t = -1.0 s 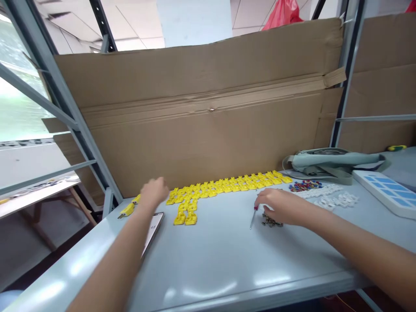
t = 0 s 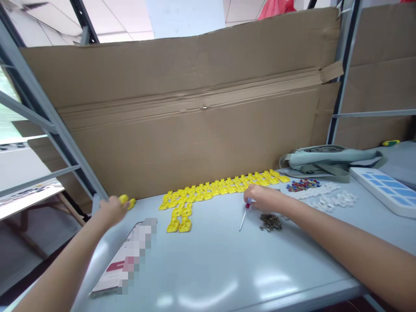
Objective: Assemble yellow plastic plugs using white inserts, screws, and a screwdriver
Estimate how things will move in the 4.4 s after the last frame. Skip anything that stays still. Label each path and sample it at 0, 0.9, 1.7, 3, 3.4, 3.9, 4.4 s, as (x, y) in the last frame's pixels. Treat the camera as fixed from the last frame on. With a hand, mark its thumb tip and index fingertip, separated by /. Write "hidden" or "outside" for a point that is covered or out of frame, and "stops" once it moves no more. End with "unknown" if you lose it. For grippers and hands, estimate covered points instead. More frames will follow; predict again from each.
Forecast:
small screwdriver with purple-red handle: (246, 210) (241, 199) (237, 208) stops
yellow plug body with white insert and prongs: (152, 214) (238, 226) stops
right hand: (255, 201)/(248, 205) (234, 193)/(233, 187) (233, 208)/(236, 197) (236, 196)/(239, 197) (239, 197)/(234, 196) (238, 201)/(229, 206) (238, 202)/(238, 201)

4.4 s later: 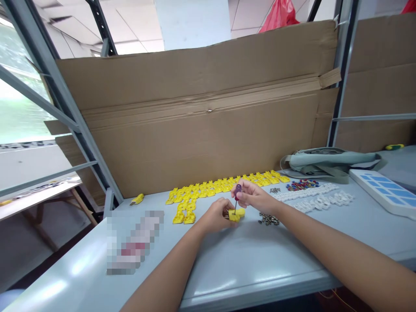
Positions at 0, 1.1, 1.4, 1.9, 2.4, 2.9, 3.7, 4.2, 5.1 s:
yellow plug cover: hidden hidden hidden hidden hidden hidden (234, 211) (237, 210) (232, 193)
left hand: (236, 226)/(233, 214) (237, 225)/(234, 214) (238, 225)/(237, 214) (240, 226)/(237, 215) (239, 226)/(241, 212) (239, 227)/(238, 216) (237, 221)/(230, 207) (239, 222)/(226, 209) (233, 201)/(233, 196)
right hand: (237, 194)/(238, 195) (234, 213)/(240, 208) (233, 205)/(234, 210) (234, 208)/(239, 206) (234, 203)/(234, 209) (234, 206)/(238, 203) (237, 216)/(237, 208) unknown

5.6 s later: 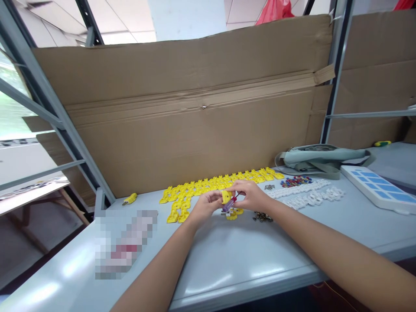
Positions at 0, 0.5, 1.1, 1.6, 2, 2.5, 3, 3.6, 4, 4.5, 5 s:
small screwdriver with purple-red handle: (233, 202) (233, 203) (228, 202) (227, 206) (242, 183) (269, 185) (254, 177) (236, 188) (232, 190) stops
yellow plug cover: (226, 197) (226, 197) (223, 195) (222, 191) (215, 190) (198, 197) (197, 202) stops
left hand: (228, 198)/(229, 199) (227, 197)/(230, 200) (222, 195)/(224, 198) (223, 195)/(225, 197) (217, 191)/(214, 192) (200, 200)/(202, 202) (194, 206)/(198, 207) (236, 224)/(237, 210) (237, 226)/(237, 215) stops
right hand: (230, 203)/(225, 196) (232, 202)/(225, 196) (231, 199)/(222, 195) (230, 199)/(224, 200) (245, 185)/(240, 186) (270, 185)/(269, 184) (254, 177)/(252, 176) (233, 183)/(230, 172) (230, 187)/(229, 175) (229, 192)/(227, 178) (226, 191)/(225, 178)

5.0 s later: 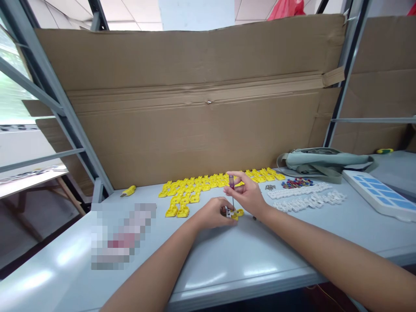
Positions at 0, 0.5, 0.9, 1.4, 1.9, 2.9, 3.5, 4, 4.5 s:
right hand: (228, 189)/(227, 175) (229, 184)/(231, 172) (226, 189)/(226, 175) (228, 184)/(230, 177) (231, 177)/(227, 182) (232, 185)/(238, 183) (232, 183)/(232, 182) (232, 186)/(231, 185) (231, 194)/(228, 193)

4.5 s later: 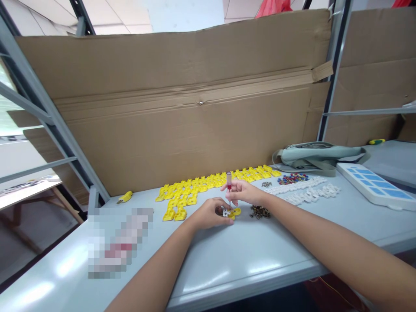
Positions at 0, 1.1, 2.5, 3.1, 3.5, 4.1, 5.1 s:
small screwdriver with purple-red handle: (229, 187) (234, 186) (234, 207) (253, 181) (245, 167) (229, 184) (229, 191)
left hand: (234, 223)/(233, 212) (227, 223)/(234, 213) (226, 221)/(228, 216) (218, 225)/(230, 216) (229, 225)/(232, 214) (230, 213)/(233, 215) (230, 215)/(233, 217)
right hand: (226, 194)/(224, 193) (228, 197)/(233, 194) (238, 212)/(235, 213) (252, 185)/(252, 185) (240, 169)/(238, 167) (227, 187)/(225, 170) (226, 184)/(233, 180)

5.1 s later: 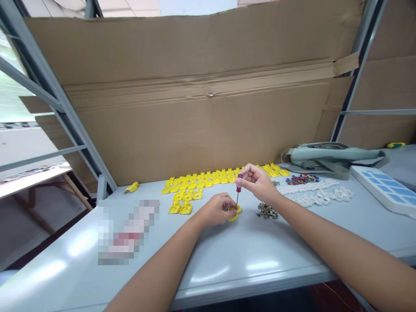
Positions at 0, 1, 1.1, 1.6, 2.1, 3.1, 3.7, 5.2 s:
small screwdriver with purple-red handle: (239, 189) (238, 188) (238, 187) (236, 187) (234, 187) (234, 191) (231, 182) (236, 194)
left hand: (237, 213)/(239, 215) (241, 224)/(241, 215) (240, 224)/(242, 215) (239, 223)/(237, 213) (238, 222)/(239, 212) (239, 214)/(241, 212) (237, 211)/(239, 214) (226, 196)/(228, 200)
right hand: (236, 182)/(243, 178) (238, 178)/(234, 182) (240, 175)/(232, 181) (236, 182)/(232, 186) (234, 191)/(229, 193) (233, 203)/(231, 198) (234, 190)/(236, 193) (237, 195)/(234, 197)

